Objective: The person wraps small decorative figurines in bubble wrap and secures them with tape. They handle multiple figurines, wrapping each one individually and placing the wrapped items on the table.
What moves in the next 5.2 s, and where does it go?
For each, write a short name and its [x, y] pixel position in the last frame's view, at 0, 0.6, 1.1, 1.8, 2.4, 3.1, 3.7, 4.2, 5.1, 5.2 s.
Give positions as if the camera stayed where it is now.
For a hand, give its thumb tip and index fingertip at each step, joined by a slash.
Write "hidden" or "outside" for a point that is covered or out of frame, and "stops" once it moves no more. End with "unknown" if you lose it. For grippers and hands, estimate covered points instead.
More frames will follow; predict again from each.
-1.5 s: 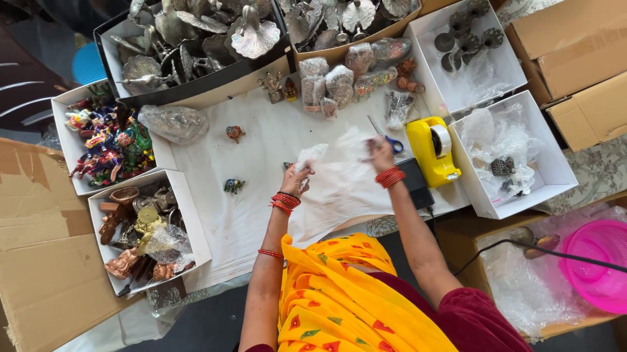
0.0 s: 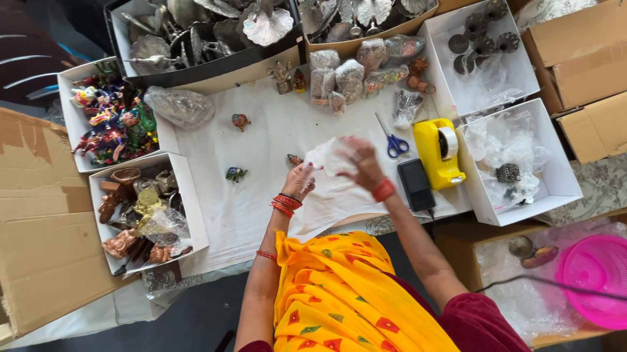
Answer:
small clear bubble wrap sheet: [326, 156] [323, 143] [325, 129] [330, 138] [323, 140] [328, 151] [331, 155] [333, 152] stops
left hand: [310, 164]/[315, 164] [309, 152]/[301, 144] [323, 148]/[318, 135] [304, 134]/[308, 137] [311, 141]/[298, 131] [313, 151]/[310, 149] [311, 150]/[308, 146] [320, 156]/[320, 149] [323, 162]/[328, 152] [325, 165]/[329, 156]
right hand: [335, 173]/[337, 150] [338, 140]/[334, 140] [336, 145]/[338, 143] [360, 127]/[356, 131] [348, 137]/[347, 135] [348, 142]/[347, 142] [349, 135]/[358, 144] [336, 147]/[333, 133] [331, 160]/[330, 155] [332, 158]/[330, 153]

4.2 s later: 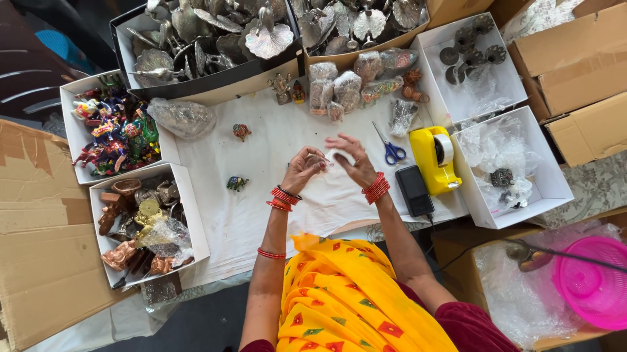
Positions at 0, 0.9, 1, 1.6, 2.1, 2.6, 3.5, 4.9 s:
left hand: [322, 163]/[321, 157] [325, 168]/[330, 158] [328, 171]/[332, 162] [325, 166]/[328, 163] [326, 171]/[328, 170] [327, 177]/[329, 175] [322, 171]/[326, 157] [331, 178]/[329, 172]
right hand: [338, 154]/[334, 140] [334, 166]/[333, 161] [334, 165]/[333, 160] [334, 158]/[334, 155] [334, 154]/[336, 153] [337, 155]/[339, 152] [330, 173]/[328, 162] [352, 152]/[351, 145]

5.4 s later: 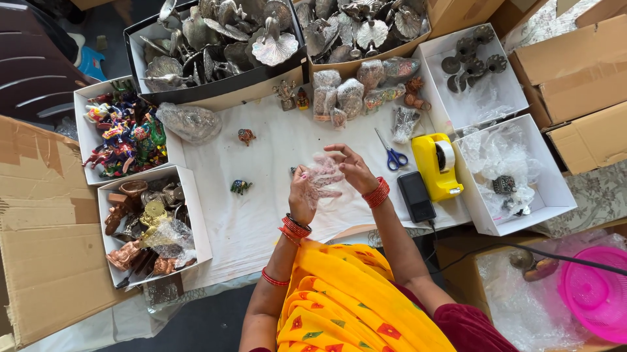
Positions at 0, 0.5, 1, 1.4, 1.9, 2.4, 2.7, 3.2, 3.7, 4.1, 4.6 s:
small clear bubble wrap sheet: [322, 175] [314, 169] [320, 193] [309, 194] [306, 193] [305, 198] [323, 196] [328, 182] [320, 181] [323, 182] [317, 179]
small painted red and gold figurine: [294, 171] [294, 171] [294, 171] [294, 171] [294, 171] [300, 172] [332, 164] [365, 149] [331, 159] [324, 163] [339, 171]
left hand: [304, 175]/[312, 173] [306, 175]/[294, 170] [307, 195]/[303, 190] [313, 200]/[306, 196] [306, 201]/[298, 202] [302, 201]/[292, 202] [313, 195]/[313, 190] [322, 188]/[309, 173] [326, 190]/[302, 171] [329, 190]/[304, 169] [323, 187]/[297, 174]
right hand: [342, 165]/[332, 148] [339, 169]/[336, 160] [340, 181]/[344, 173] [318, 168]/[316, 162] [320, 170]/[313, 168] [304, 182]/[312, 174] [335, 171]/[344, 166] [362, 159]/[373, 153] [335, 165]/[341, 158] [331, 171]/[335, 163] [346, 180]/[350, 172]

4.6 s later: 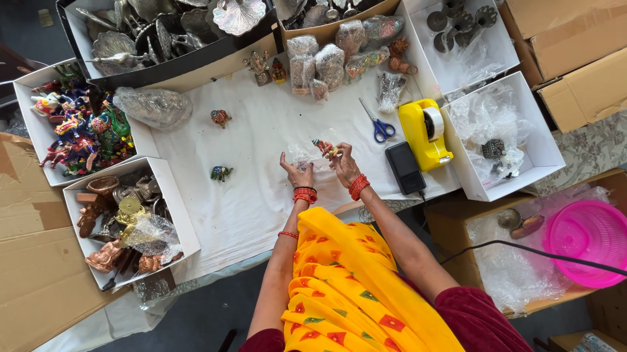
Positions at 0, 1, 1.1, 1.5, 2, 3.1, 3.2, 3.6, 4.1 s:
small painted red and gold figurine: [326, 149] [317, 160] stops
left hand: [311, 164]/[282, 153] [301, 161]/[294, 156] [302, 160]/[295, 156] [317, 164]/[300, 153] [319, 163]/[302, 151] [319, 163]/[303, 152] [318, 163]/[303, 151] [324, 166]/[304, 151] [325, 165]/[303, 152]
right hand: [334, 156]/[338, 146] [322, 171]/[318, 161] [322, 172]/[318, 163] [337, 180]/[333, 161] [325, 161]/[323, 160] [323, 163]/[323, 160] [325, 161]/[322, 153] [319, 163]/[322, 138] [327, 157]/[331, 145]

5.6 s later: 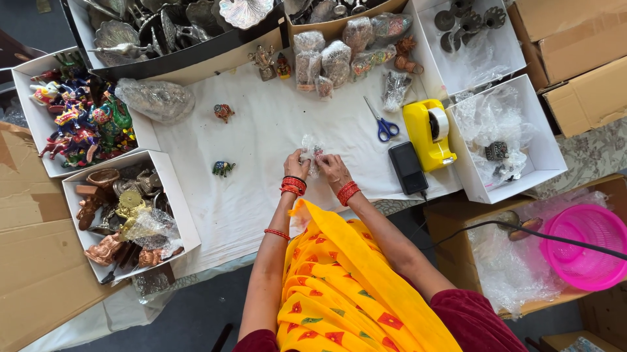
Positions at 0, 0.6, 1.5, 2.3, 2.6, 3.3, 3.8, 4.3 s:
small clear bubble wrap sheet: [311, 153] [316, 153] [322, 158] [326, 159] [325, 158] [320, 165] [329, 156] [293, 140]
small painted red and gold figurine: [315, 156] [318, 159] [322, 164] [326, 165] [325, 164] [320, 167] [326, 157] [293, 144]
left hand: [309, 160]/[304, 149] [322, 158]/[308, 143] [316, 159]/[311, 149] [321, 158]/[321, 152] [324, 157]/[321, 154] [314, 161]/[312, 155] [317, 163]/[320, 148] [286, 150]/[293, 136]
right hand: [326, 168]/[316, 158] [330, 169]/[329, 160] [328, 160]/[329, 155] [336, 160]/[335, 158] [336, 161]/[334, 161] [326, 159]/[326, 159] [332, 153]/[318, 145] [332, 143]/[329, 135]

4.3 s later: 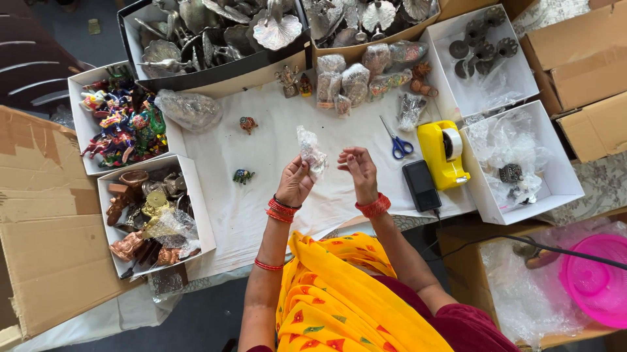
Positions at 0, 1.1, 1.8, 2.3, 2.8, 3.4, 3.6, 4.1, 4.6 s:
small clear bubble wrap sheet: [312, 154] [331, 156] [336, 158] [337, 151] [338, 148] [338, 143] stops
small painted red and gold figurine: [312, 157] [331, 160] [334, 161] [336, 157] [337, 153] [338, 148] stops
left hand: [305, 163]/[312, 150] [317, 154]/[327, 145] [326, 159]/[332, 150] [329, 159]/[335, 149] [315, 154]/[330, 150] [336, 159]/[334, 150] [336, 160]/[334, 150] [337, 157]/[340, 147] [338, 159]/[339, 148]
right hand: [348, 159]/[347, 151] [342, 157]/[340, 150] [343, 156]/[345, 142] [339, 162]/[342, 153] [344, 161]/[344, 158] [344, 166]/[341, 162] [344, 166]/[340, 164] [347, 165]/[341, 161] [346, 160]/[347, 157]

